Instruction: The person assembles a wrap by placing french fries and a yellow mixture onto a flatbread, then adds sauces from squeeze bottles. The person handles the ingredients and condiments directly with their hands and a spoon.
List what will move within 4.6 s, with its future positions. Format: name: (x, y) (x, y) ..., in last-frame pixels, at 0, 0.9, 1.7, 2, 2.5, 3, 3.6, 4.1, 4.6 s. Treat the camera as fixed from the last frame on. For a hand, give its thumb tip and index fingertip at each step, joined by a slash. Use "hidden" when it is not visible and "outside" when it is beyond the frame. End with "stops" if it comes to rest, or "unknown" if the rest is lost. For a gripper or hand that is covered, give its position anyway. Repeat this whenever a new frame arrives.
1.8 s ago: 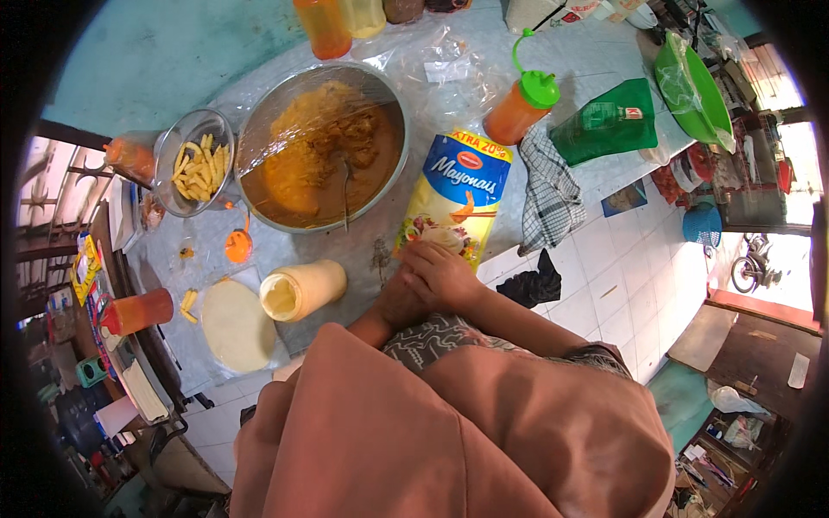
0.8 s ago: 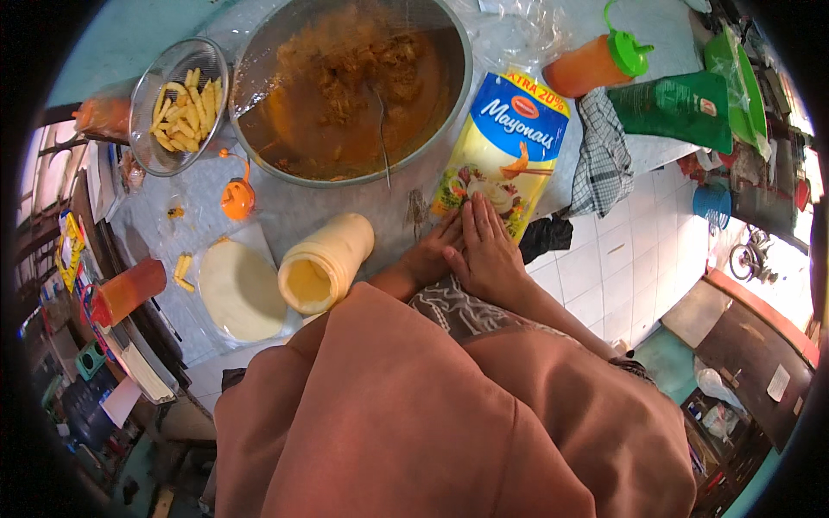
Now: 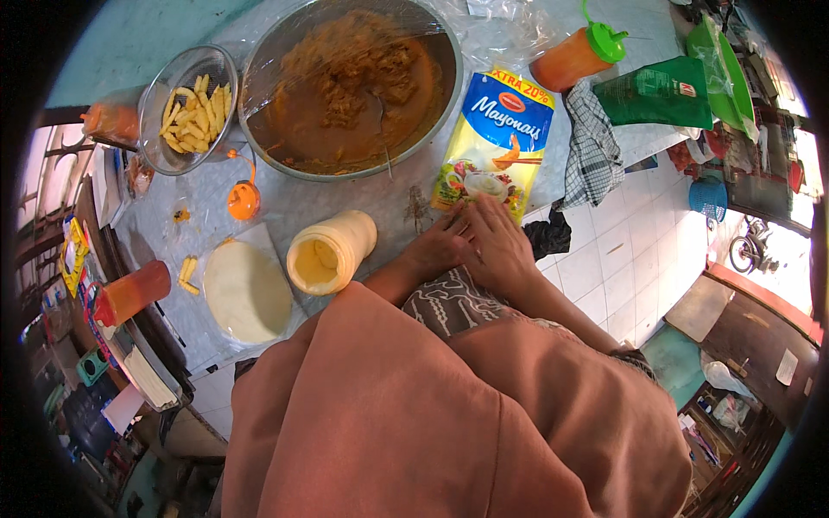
blue and yellow mayonnaise pouch: (495, 146) (492, 138) (490, 144) (489, 142) (484, 136) (486, 138) (486, 128) (490, 148) (486, 146)
left hand: (472, 250)/(488, 224) (473, 244)/(487, 215) (494, 243)/(506, 215) (488, 245)/(497, 219) (486, 236)/(498, 213) (482, 238)/(495, 211) (489, 237)/(503, 207) stops
right hand: (458, 240)/(477, 200) (491, 214)/(499, 183) (477, 225)/(506, 192) (477, 204)/(510, 175) (495, 180)/(507, 156) (472, 206)/(484, 172) (490, 173)/(484, 157) (439, 233)/(446, 195) (442, 192)/(435, 166)

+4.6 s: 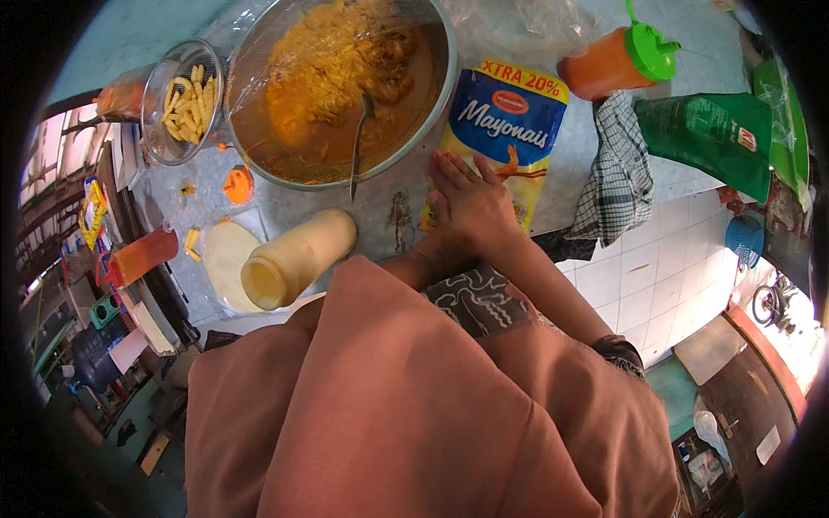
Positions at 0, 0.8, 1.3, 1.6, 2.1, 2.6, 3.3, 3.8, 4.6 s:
blue and yellow mayonnaise pouch: (497, 149) (498, 145) (495, 142) (497, 148) (497, 144) (488, 140) (489, 170) (487, 163) (488, 161)
left hand: (491, 246)/(505, 222) (492, 245)/(503, 217) (486, 247)/(501, 220) (492, 246)/(508, 213) (489, 241)/(503, 211) (482, 243)/(497, 206) (502, 262)/(515, 215) (486, 251)/(499, 220) (489, 250)/(509, 214)
right hand: (436, 195)/(436, 164) (430, 193)/(452, 151) (450, 186)/(473, 149) (471, 218)/(500, 181) (490, 222)/(516, 189) (493, 187)/(521, 155) (457, 219)/(488, 180) (491, 227)/(507, 190) (551, 163)/(550, 147)

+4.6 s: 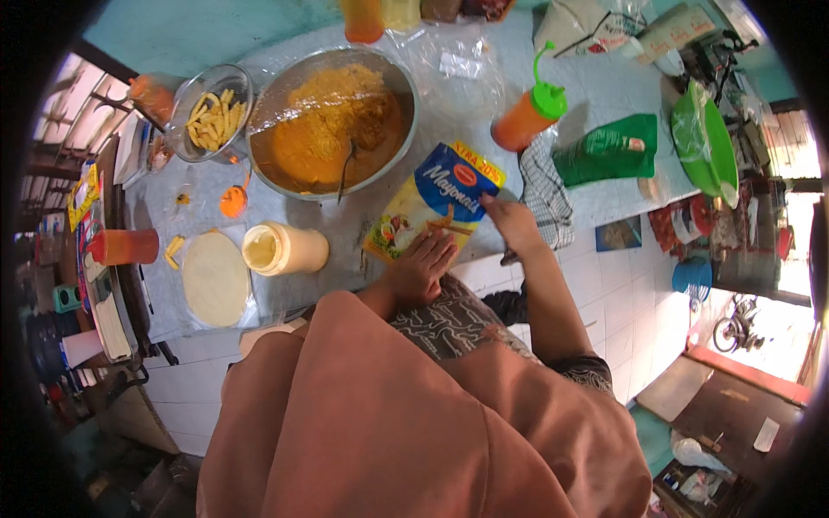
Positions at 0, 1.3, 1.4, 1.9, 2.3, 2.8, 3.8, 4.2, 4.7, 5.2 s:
blue and yellow mayonnaise pouch: (437, 207) (429, 264) (424, 265) (361, 264) (374, 238) (357, 248) (369, 227) (357, 233) stops
left hand: (438, 282)/(454, 248) (407, 296)/(420, 262) (407, 301)/(419, 265) (359, 314)/(367, 262) (374, 286)/(384, 229) (345, 286)/(374, 224) (388, 247)/(395, 211) (377, 263)/(387, 234) (383, 245)/(390, 235) (388, 247)/(396, 236)
right hand: (486, 206)/(487, 197) (495, 229)/(440, 194) (488, 228)/(433, 196) (372, 163)/(332, 172) (390, 226)/(368, 182) (350, 233)/(344, 201) (330, 231)/(334, 197) (330, 248)/(329, 219) (341, 243)/(335, 218) (326, 253)/(321, 232)

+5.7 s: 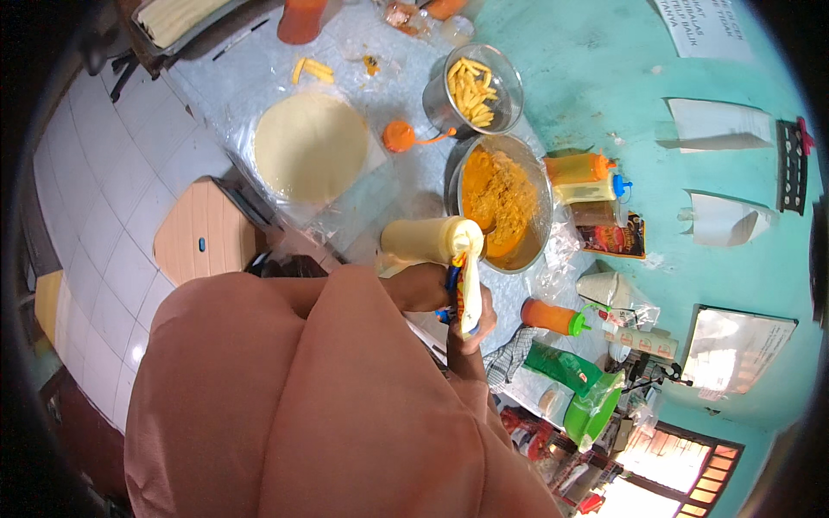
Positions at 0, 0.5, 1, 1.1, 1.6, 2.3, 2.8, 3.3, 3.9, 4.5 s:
blue and yellow mayonnaise pouch: (461, 291) (433, 287) (465, 323) (475, 322) (466, 319) (475, 311) (476, 311) (476, 312) (478, 312) (474, 305)
left hand: (453, 300)/(455, 298) (415, 297)/(411, 288) (458, 320)/(461, 302) (459, 314)/(463, 296) (393, 338)/(413, 337) (409, 342)/(426, 337) (411, 341)/(427, 338) (408, 341)/(424, 336) (415, 341)/(439, 338) (415, 331)/(441, 326)
right hand: (454, 308)/(466, 278) (430, 303)/(442, 276) (515, 330)/(506, 304) (520, 333)/(513, 309) (454, 332)/(469, 326) (424, 314)/(442, 304) (455, 291)/(468, 280) (428, 313)/(449, 306) (423, 323)/(446, 319) (453, 315)/(470, 314)

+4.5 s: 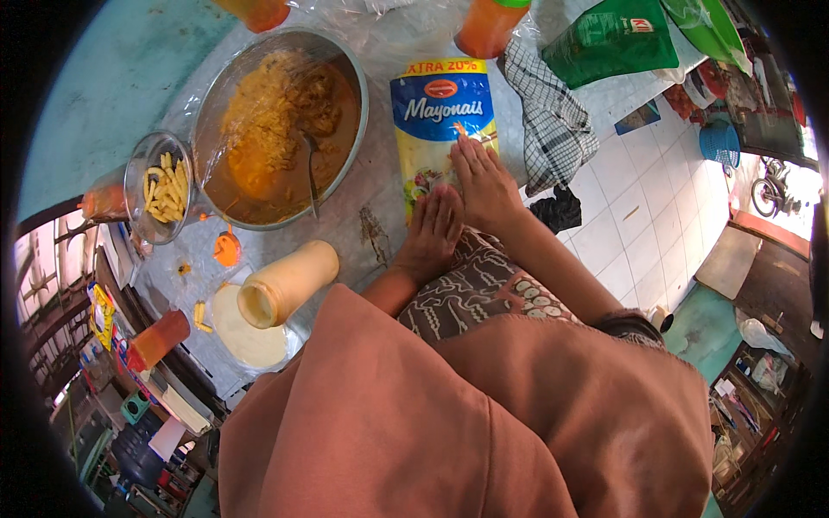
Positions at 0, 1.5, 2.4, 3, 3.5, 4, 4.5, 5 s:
blue and yellow mayonnaise pouch: (447, 139) (442, 123) (442, 121) (438, 122) (444, 122) (437, 174) stops
right hand: (445, 184)/(459, 147) (466, 220)/(472, 186) (443, 201)/(442, 169) (431, 144)/(423, 124) (410, 184)/(406, 156) (423, 180)/(404, 165) (408, 186)/(399, 161) (428, 179)/(429, 149)

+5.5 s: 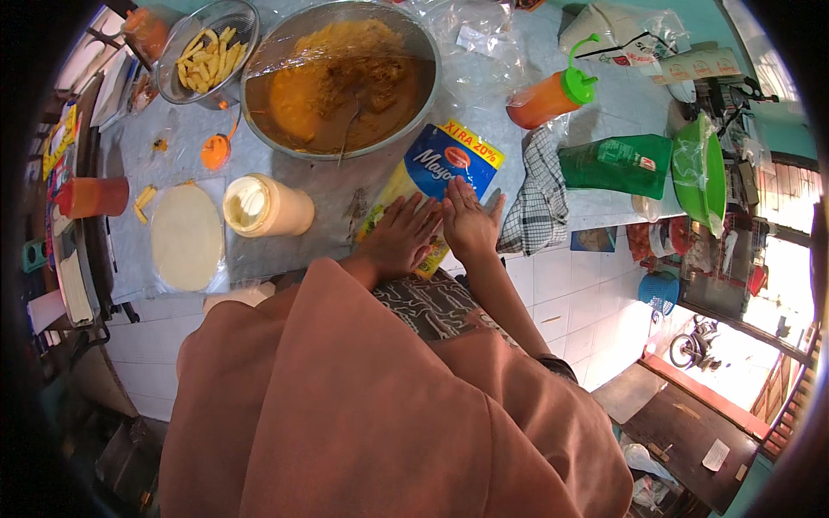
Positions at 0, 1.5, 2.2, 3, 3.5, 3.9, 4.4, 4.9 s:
blue and yellow mayonnaise pouch: (430, 198) (430, 196) (427, 215) (365, 239) (355, 209) (356, 211) (350, 219) (355, 223)
left hand: (428, 249)/(439, 213) (438, 212)/(428, 168) (419, 199)/(409, 167) (362, 269)/(367, 236) (357, 226)/(366, 184) (356, 217)/(368, 187) (319, 195)/(348, 177) (334, 196)/(356, 178)
right hand: (447, 204)/(455, 185) (495, 160)/(491, 146) (495, 211)/(493, 184) (397, 201)/(358, 180) (341, 160)/(332, 145) (335, 191)/(335, 159) (331, 189)/(324, 168) (333, 197)/(324, 173)

